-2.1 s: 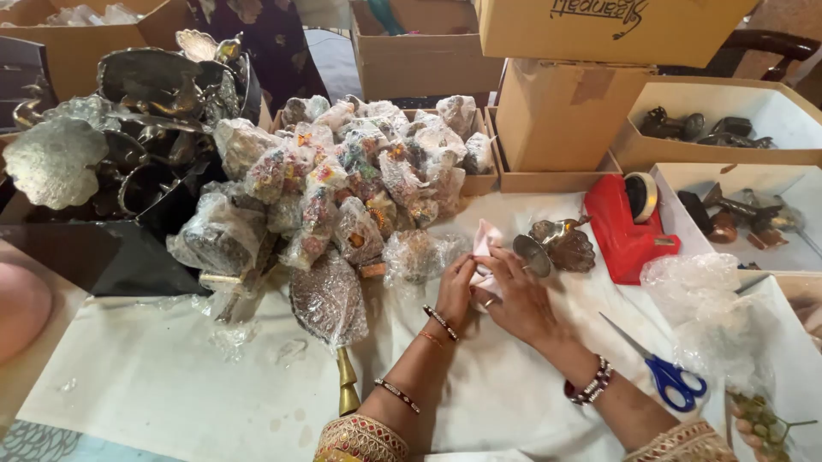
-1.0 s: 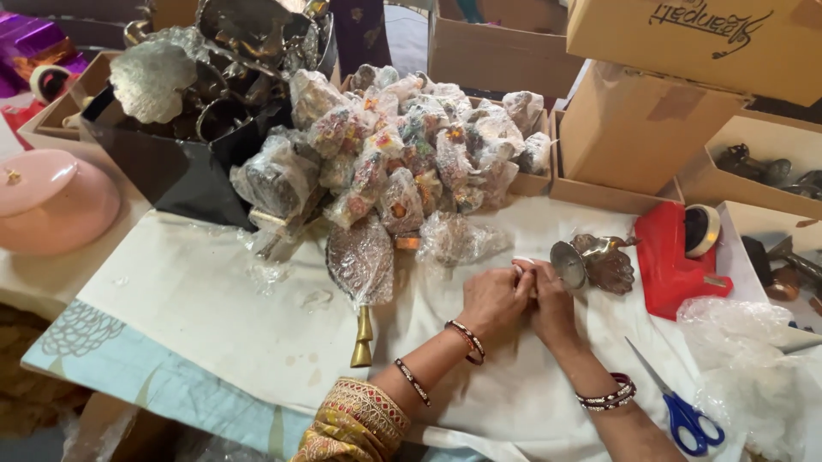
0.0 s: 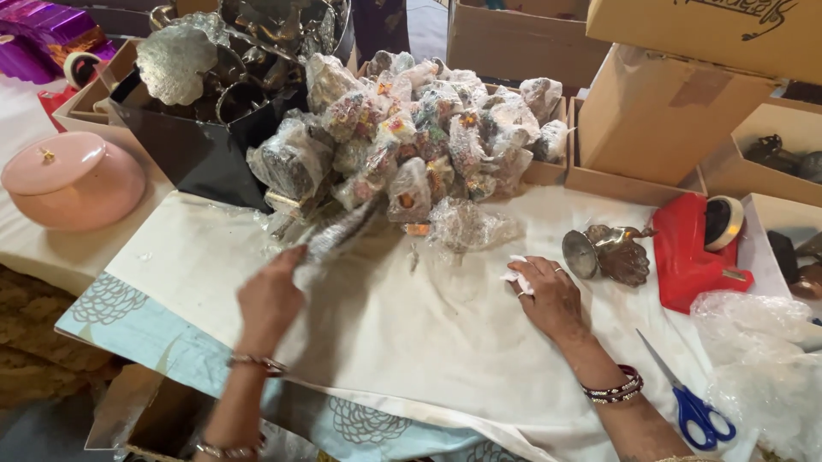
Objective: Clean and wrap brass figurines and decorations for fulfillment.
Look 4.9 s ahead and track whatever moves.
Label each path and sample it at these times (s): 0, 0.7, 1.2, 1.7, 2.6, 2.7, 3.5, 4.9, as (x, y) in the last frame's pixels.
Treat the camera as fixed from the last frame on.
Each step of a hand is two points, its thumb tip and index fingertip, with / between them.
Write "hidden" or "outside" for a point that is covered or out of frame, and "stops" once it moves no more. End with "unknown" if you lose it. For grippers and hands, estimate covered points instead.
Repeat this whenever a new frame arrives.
pale pink cleaning cloth: (518, 275) (517, 276) (517, 276) (517, 275) (517, 275) (517, 276) hidden (537, 276)
brass peacock figurine with scalloped dish: (606, 254) (606, 254) (606, 254) (606, 254) (606, 254) (606, 254) (597, 249) (508, 265)
bubble-wrapped oval piece with brass handle: (331, 240) (310, 241) stops
small bubble-wrapped figurine: (470, 227) (470, 227) (470, 227) (473, 231) (364, 157) (368, 157) (349, 174) (349, 174)
left hand: (286, 274)/(306, 250) (346, 263)/(361, 238) (588, 259)/(586, 222) (470, 247)/(474, 217) (365, 171)/(354, 142) (368, 169)/(361, 148) (584, 273)/(570, 232) (481, 271)/(484, 236)
right hand: (514, 284)/(512, 267) (513, 284)/(511, 266) (516, 290)/(518, 259) (513, 283)/(511, 266) (512, 284)/(510, 266) (513, 284)/(511, 266) (501, 307)/(505, 277) (535, 283)/(533, 261)

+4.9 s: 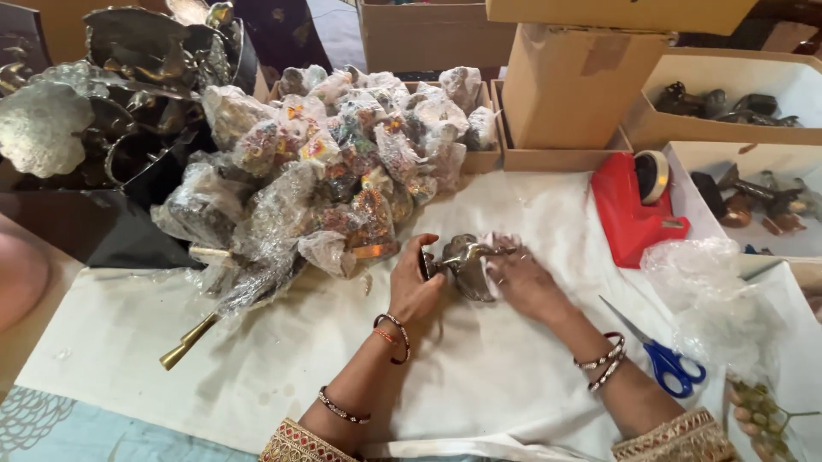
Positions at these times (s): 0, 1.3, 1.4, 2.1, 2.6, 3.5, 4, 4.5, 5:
pale pink cleaning cloth: (493, 266) (461, 269) (475, 272) (475, 273) (495, 281) (483, 276) (533, 225) (473, 287) (493, 243)
brass peacock figurine with scalloped dish: (462, 263) (465, 290) (478, 297) (489, 309) (500, 315) (498, 312) (507, 295) (465, 261) (472, 269)
left hand: (437, 276)/(433, 239) (454, 287)/(448, 255) (463, 294)/(453, 257) (473, 300)/(461, 264) (480, 314)/(473, 261) (475, 311)/(469, 265) (478, 307)/(476, 268) (449, 277)/(433, 246) (445, 278)/(434, 248)
right hand: (492, 273)/(486, 252) (471, 277)/(471, 260) (483, 266)/(486, 258) (482, 269)/(495, 270) (503, 259)/(511, 267) (493, 256)/(503, 264) (555, 221)/(544, 229) (485, 297)/(478, 271) (499, 280)/(494, 254)

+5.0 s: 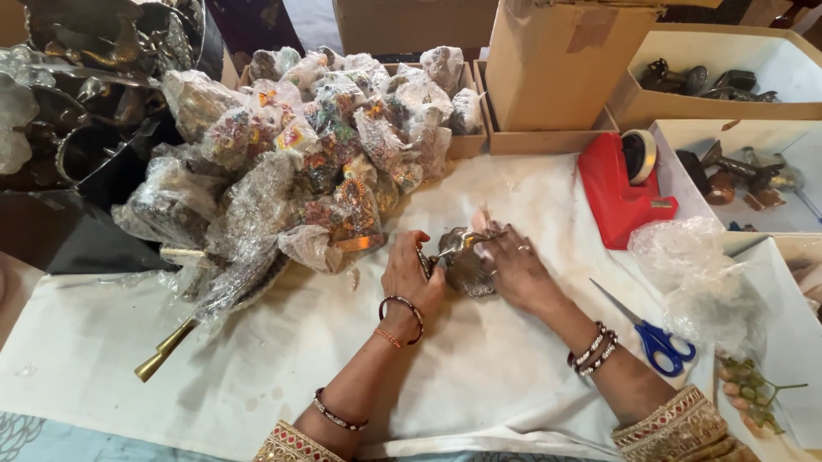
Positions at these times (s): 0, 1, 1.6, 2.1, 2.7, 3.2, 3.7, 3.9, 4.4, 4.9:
pale pink cleaning cloth: (483, 231) (484, 265) (465, 254) (508, 278) (487, 231) (446, 288) (447, 288) (477, 259) (478, 257) (449, 295)
brass peacock figurine with scalloped dish: (464, 259) (450, 250) (474, 282) (485, 288) (475, 279) (438, 251) (451, 256) (445, 264) (480, 302) (438, 274)
left hand: (436, 269)/(424, 240) (434, 268)/(423, 238) (451, 279)/(446, 247) (458, 286)/(459, 256) (439, 273)/(442, 245) (408, 260)/(406, 237) (412, 265)/(413, 239) (413, 264)/(413, 238) (438, 287)/(457, 249) (411, 262)/(412, 234)
right hand: (490, 268)/(484, 242) (487, 272)/(478, 247) (483, 252)/(484, 245) (501, 257)/(493, 268) (521, 233)/(511, 226) (453, 303)/(445, 279) (470, 288)/(454, 268) (485, 273)/(477, 254) (486, 270)/(473, 248) (455, 308)/(443, 287)

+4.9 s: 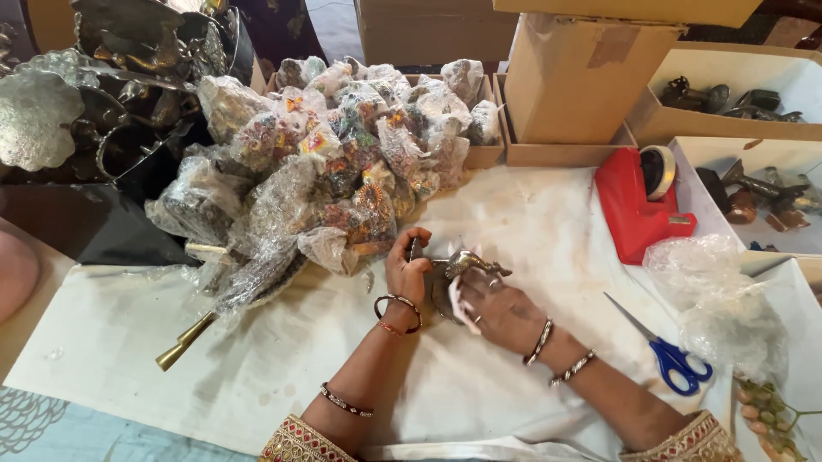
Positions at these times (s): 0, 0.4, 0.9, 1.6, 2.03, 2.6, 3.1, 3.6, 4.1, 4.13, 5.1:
pale pink cleaning cloth: (461, 299) (480, 278) (477, 276) (486, 283) (523, 249) (487, 247) (531, 231) (567, 217) (476, 265) (484, 263) (511, 238)
brass peacock figurine with scalloped dish: (451, 277) (458, 274) (458, 270) (463, 257) (476, 266) (480, 292) (522, 294) (489, 267) (471, 247) (467, 246) (486, 272)
left hand: (425, 265)/(427, 238) (428, 264)/(428, 237) (429, 262)/(428, 237) (437, 261)/(428, 241) (441, 254)/(432, 243) (472, 279)/(473, 274) (491, 306)/(496, 272) (455, 269)/(448, 242) (451, 269)/(439, 239) (451, 270)/(439, 238) (463, 270)/(449, 251)
right hand: (466, 312)/(455, 291) (484, 288)/(474, 277) (480, 283)/(475, 277) (502, 284)/(487, 263) (519, 267)/(508, 256) (491, 272)/(486, 251) (535, 230)/(536, 239) (563, 220)/(564, 221) (476, 294)/(473, 279) (482, 288)/(479, 274) (514, 252)/(511, 237)

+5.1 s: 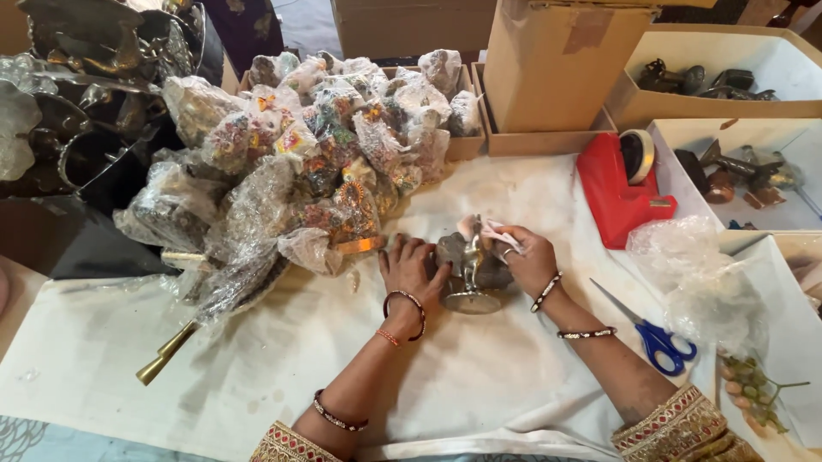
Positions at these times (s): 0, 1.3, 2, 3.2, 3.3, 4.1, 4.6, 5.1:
pale pink cleaning cloth: (493, 232) (515, 229) (535, 227) (553, 212) (546, 210) (577, 229) stops
brass peacock figurine with scalloped dish: (470, 267) (480, 254) (492, 261) (455, 237) (451, 233) (468, 241) stops
left hand: (448, 266)/(432, 248) (494, 307)/(469, 245) (466, 298)/(467, 249) (460, 276)/(443, 226) (460, 270)/(435, 224) (467, 279)/(446, 229) (443, 278)/(429, 225) (445, 265)/(428, 233)
right hand: (498, 246)/(493, 231) (511, 237)/(500, 236) (531, 230)/(529, 215) (545, 226)/(558, 204) (538, 226)/(548, 201) (509, 229)/(507, 212) (518, 222)/(507, 221) (509, 226)/(503, 226)

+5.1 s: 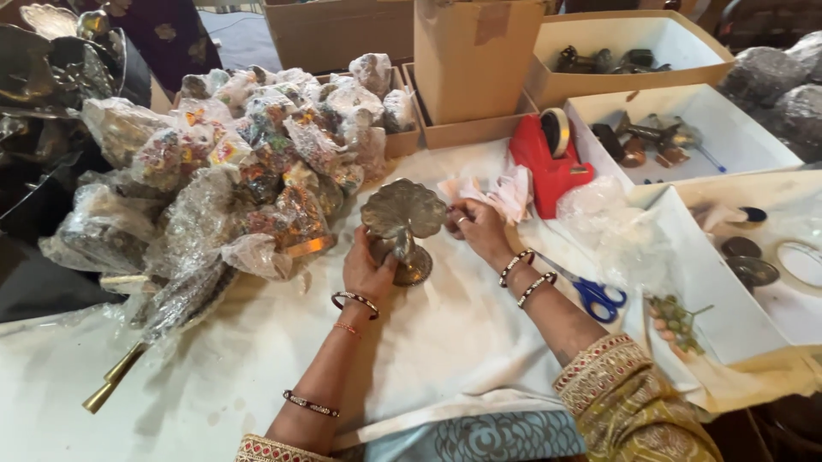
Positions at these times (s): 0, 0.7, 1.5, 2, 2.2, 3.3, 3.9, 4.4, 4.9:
brass peacock figurine with scalloped dish: (403, 227) (399, 213) (399, 213) (399, 213) (399, 213) (407, 211) (504, 172) stops
crumpled clear plastic wrap: (606, 228) (601, 209) (409, 264) (404, 266) (397, 274) (394, 287) (390, 268) (373, 250) (369, 243)
left hand: (394, 254)/(373, 225) (379, 248)/(363, 217) (416, 274)/(380, 238) (361, 245)/(352, 239) (315, 233)/(314, 232) (325, 231)/(332, 231) (323, 234)/(322, 229) (320, 240)/(306, 229) (300, 253)/(288, 229)
right hand: (452, 211)/(448, 212) (581, 217)/(608, 179) (427, 252)/(428, 226) (438, 262)/(439, 236) (460, 232)/(454, 222) (432, 213)/(427, 205) (544, 171)/(554, 156) (428, 258)/(416, 247) (462, 232)/(458, 223)

